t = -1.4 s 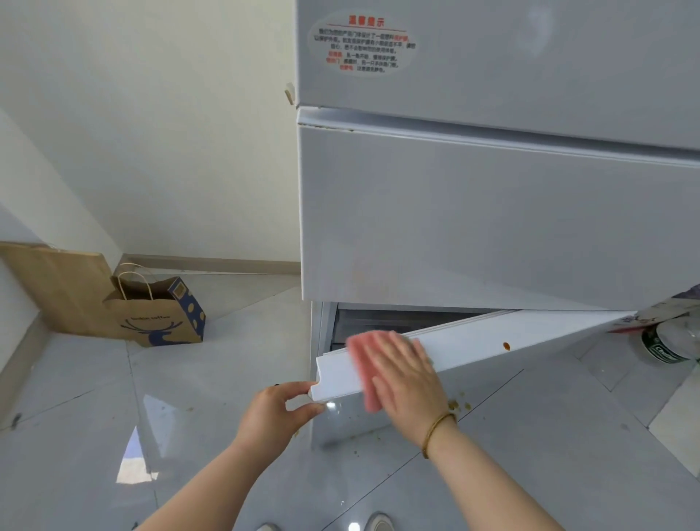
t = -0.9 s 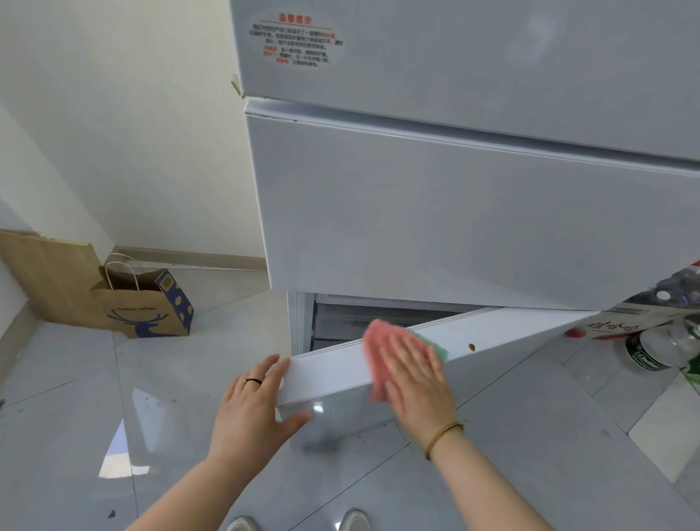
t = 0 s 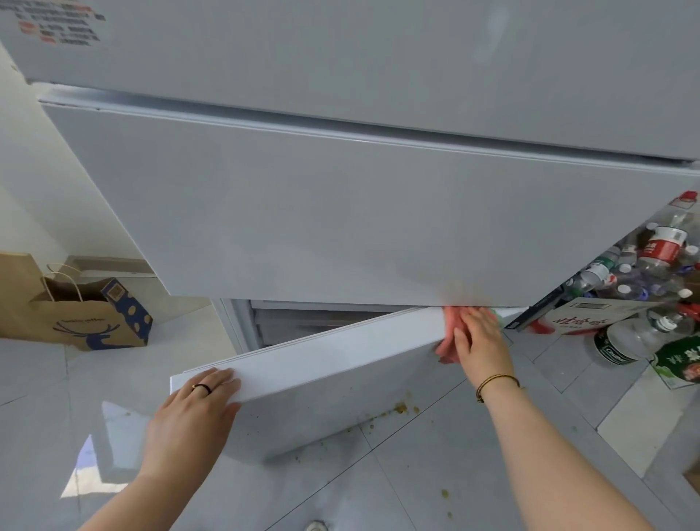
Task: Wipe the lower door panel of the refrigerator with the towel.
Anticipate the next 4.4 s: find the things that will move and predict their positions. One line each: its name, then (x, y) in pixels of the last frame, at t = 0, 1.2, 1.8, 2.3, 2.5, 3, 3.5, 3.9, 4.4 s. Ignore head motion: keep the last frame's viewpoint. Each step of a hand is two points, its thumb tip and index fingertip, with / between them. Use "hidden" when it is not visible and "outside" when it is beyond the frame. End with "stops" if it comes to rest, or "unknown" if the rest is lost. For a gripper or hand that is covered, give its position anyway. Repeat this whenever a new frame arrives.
pink and green towel: (453, 331) (483, 323) (489, 320) (428, 324) (378, 329) (291, 327) (281, 345) (292, 349) (303, 360)
grey lower refrigerator door: (339, 389) (343, 390) (342, 388) (343, 388) (340, 383) (355, 365) (341, 365) (330, 358) (315, 372)
left hand: (230, 412)/(229, 394) (221, 418)/(231, 392) (222, 426)/(233, 393) (237, 396)/(232, 386) (214, 403)/(211, 364) (208, 365)/(181, 320) (209, 330)/(185, 306) (187, 311)/(186, 297) (191, 309)/(189, 293)
right hand: (459, 323)/(461, 302) (504, 314)/(488, 317) (501, 319)/(486, 315) (417, 331)/(411, 329) (362, 342)/(352, 341) (281, 344)/(272, 344) (300, 327)/(283, 335) (313, 337)/(300, 333) (306, 326)/(319, 338)

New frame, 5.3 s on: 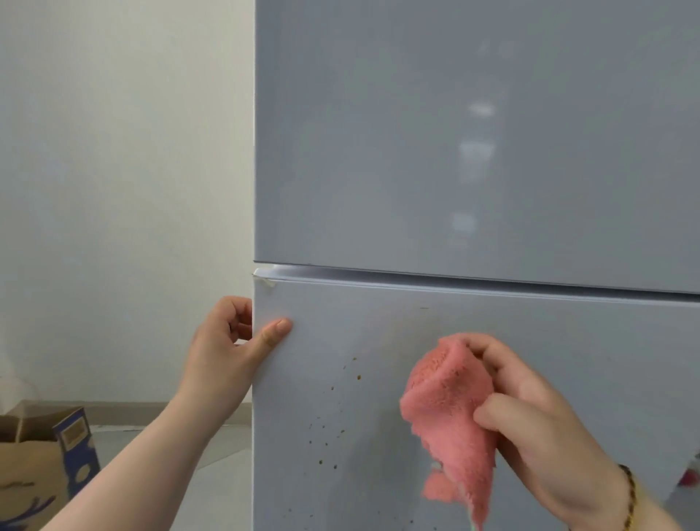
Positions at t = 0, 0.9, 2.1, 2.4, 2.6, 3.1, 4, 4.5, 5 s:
pink and green towel: (451, 422) (343, 358) (355, 367) (599, 325) (465, 338) (642, 336) (691, 338) outside outside
left hand: (289, 314)/(268, 316) (283, 316)/(265, 317) (281, 345)/(261, 301) (306, 362)/(250, 304) (374, 412)/(323, 340) (418, 415)/(390, 359) (435, 417)/(391, 358) (502, 410)/(484, 356) (491, 406)/(489, 356)
right hand: (479, 432)/(432, 358) (364, 347)/(349, 299) (390, 374)/(357, 337) (577, 336)/(628, 300) (458, 356)/(483, 304) (627, 345)/(678, 313) (666, 340)/outside outside outside

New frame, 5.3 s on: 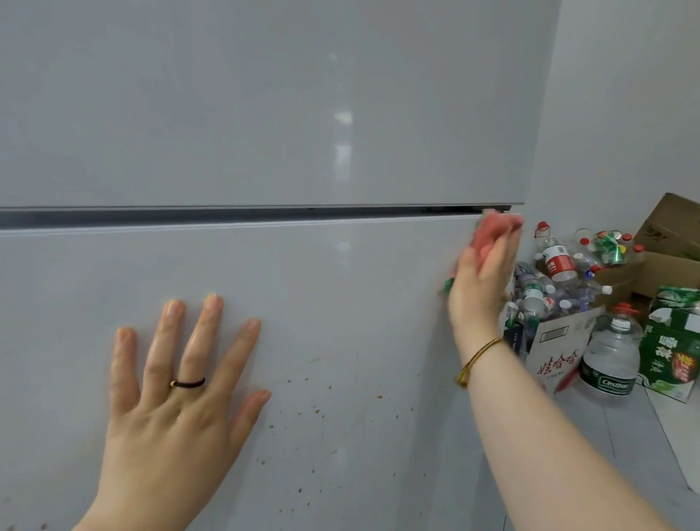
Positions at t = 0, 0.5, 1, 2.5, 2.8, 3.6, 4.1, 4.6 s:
pink and green towel: (490, 235) (457, 324) (290, 403) outside outside outside (237, 477) (309, 436)
left hand: (259, 370)/(246, 303) (228, 432)/(213, 353) outside/(24, 447) outside outside outside outside outside
right hand: (467, 246)/(508, 218) (444, 307)/(458, 275) (309, 418)/(292, 370) outside outside outside/(74, 497) (229, 492)/(247, 434) (301, 459)/(323, 406)

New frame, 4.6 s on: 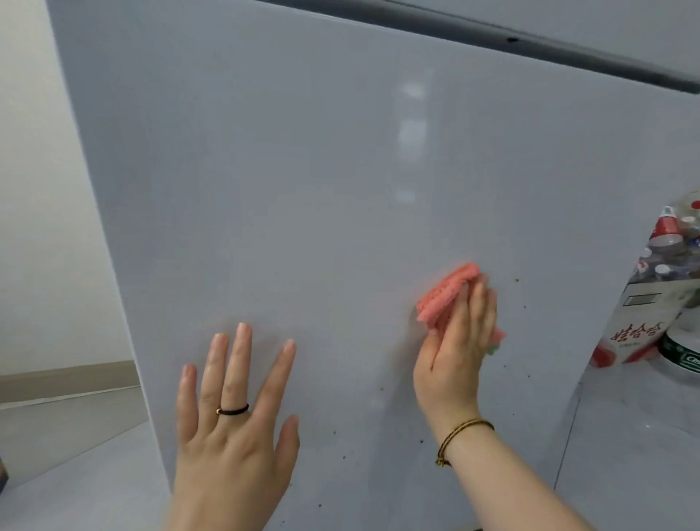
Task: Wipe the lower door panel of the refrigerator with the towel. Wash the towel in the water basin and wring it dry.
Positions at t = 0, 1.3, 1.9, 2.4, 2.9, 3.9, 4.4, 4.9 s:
pink and green towel: (448, 301) (435, 351) (334, 396) (261, 394) (194, 423) hidden hidden hidden
left hand: (289, 412)/(295, 329) (330, 406)/(362, 342) (247, 462)/(183, 379) (203, 478)/(144, 405) (174, 488)/(128, 409) unknown
right hand: (439, 320)/(464, 276) (422, 365)/(449, 322) (340, 409)/(324, 377) (286, 398)/(246, 371) (199, 425)/(171, 413) unknown

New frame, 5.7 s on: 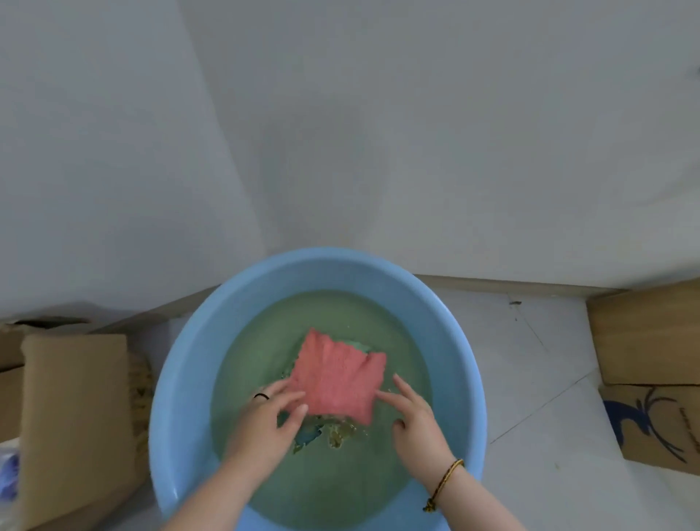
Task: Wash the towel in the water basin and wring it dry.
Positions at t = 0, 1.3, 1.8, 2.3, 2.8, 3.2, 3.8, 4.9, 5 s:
pink and green towel: (337, 378) (294, 401) (313, 386) (310, 433) (305, 443) (305, 419) (314, 395) (331, 411) (333, 410)
left hand: (304, 400)/(305, 382) (275, 343)/(292, 373) (304, 358)/(323, 372) (303, 389)/(285, 392) (289, 385)/(303, 411) (294, 379)/(309, 411) (311, 372)/(316, 373) (302, 401)/(321, 376) (277, 440)/(321, 395)
right hand: (401, 414)/(371, 376) (320, 385)/(318, 388) (307, 380)/(295, 391) (330, 424)/(336, 416) (310, 410)/(311, 415) (311, 401)/(291, 414) (299, 454)/(307, 400) (302, 440)/(326, 460) (296, 454)/(327, 463)

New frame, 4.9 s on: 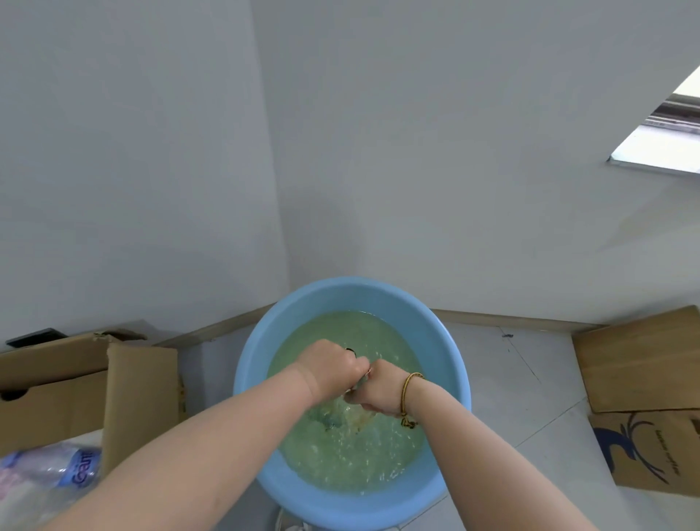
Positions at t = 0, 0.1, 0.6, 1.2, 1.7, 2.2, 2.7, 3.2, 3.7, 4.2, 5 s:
pink and green towel: (364, 376) (366, 374) (342, 395) (354, 384) (363, 376) (375, 376) (374, 361) (374, 348) (369, 348) (404, 312) outside
left hand: (346, 370)/(356, 357) (329, 395)/(357, 368) (363, 382)/(376, 392) (349, 367)/(355, 365) (354, 362)/(360, 332) (396, 335)/(425, 422) (359, 365)/(358, 371) (370, 333)/(351, 334) (358, 335)/(367, 322) (407, 331)/(408, 313) outside
right hand: (346, 393)/(364, 399) (343, 400)/(366, 398) (370, 359)/(371, 374) (359, 388)/(363, 393) (363, 404)/(382, 400) (378, 332)/(378, 339) (379, 361)/(380, 376) (354, 366)/(381, 364) (349, 368)/(373, 364) (407, 330)/(412, 322) outside

